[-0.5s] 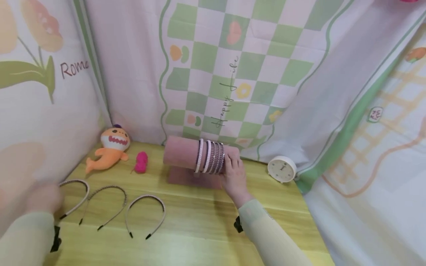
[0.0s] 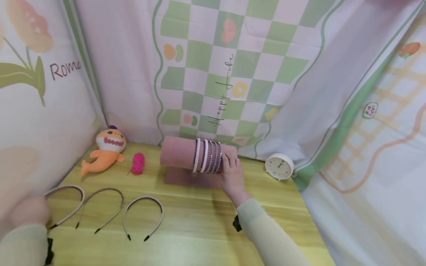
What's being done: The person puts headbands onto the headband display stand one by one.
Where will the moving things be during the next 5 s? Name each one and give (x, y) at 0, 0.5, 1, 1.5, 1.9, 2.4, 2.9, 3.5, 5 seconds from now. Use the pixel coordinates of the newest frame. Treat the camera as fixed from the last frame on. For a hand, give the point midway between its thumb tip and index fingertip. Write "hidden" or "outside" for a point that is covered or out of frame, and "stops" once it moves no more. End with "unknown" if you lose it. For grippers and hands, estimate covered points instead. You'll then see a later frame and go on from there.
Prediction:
white headband: (61, 194) (54, 186) (119, 167) (143, 164) (148, 165) (155, 153) (156, 153) (160, 148) (177, 150)

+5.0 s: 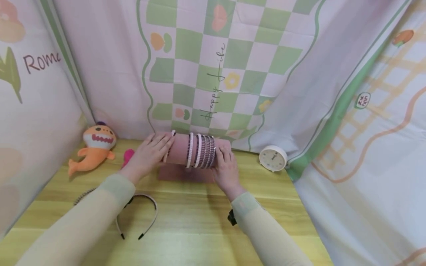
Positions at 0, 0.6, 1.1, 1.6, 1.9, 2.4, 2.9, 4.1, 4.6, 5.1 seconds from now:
white headband: (169, 146) (182, 149) stops
thin dark beaded headband: (85, 199) (85, 199) (85, 199) (85, 199) (85, 199) (94, 210) (83, 166) (148, 148) (162, 147) (168, 147)
left hand: (179, 150) (193, 153) (194, 154) (147, 153) (103, 174) (94, 193) (100, 165) (152, 141) (168, 141) (172, 149)

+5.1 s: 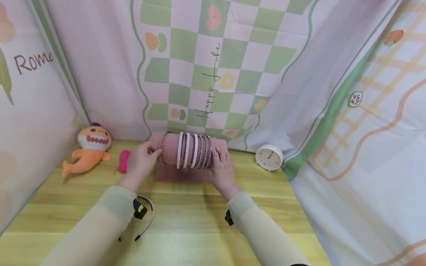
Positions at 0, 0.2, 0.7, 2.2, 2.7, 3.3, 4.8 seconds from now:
thin dark beaded headband: (164, 148) (164, 148) (164, 149) (173, 149) stops
white headband: (140, 217) (140, 217) (140, 217) (140, 217) (140, 217) (131, 217) (129, 167)
left hand: (168, 150) (170, 148) (173, 151) (181, 151) (154, 177) (139, 198) (138, 163)

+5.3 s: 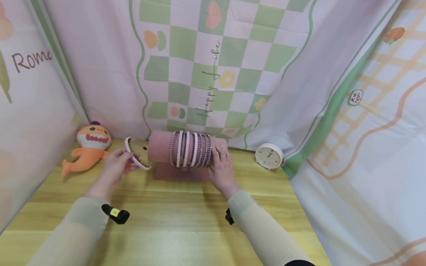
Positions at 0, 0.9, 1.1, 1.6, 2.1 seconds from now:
white headband: (138, 153) (159, 148) (162, 147) (164, 146) hidden
left hand: (142, 152) (159, 139) (166, 139) (171, 144) unknown

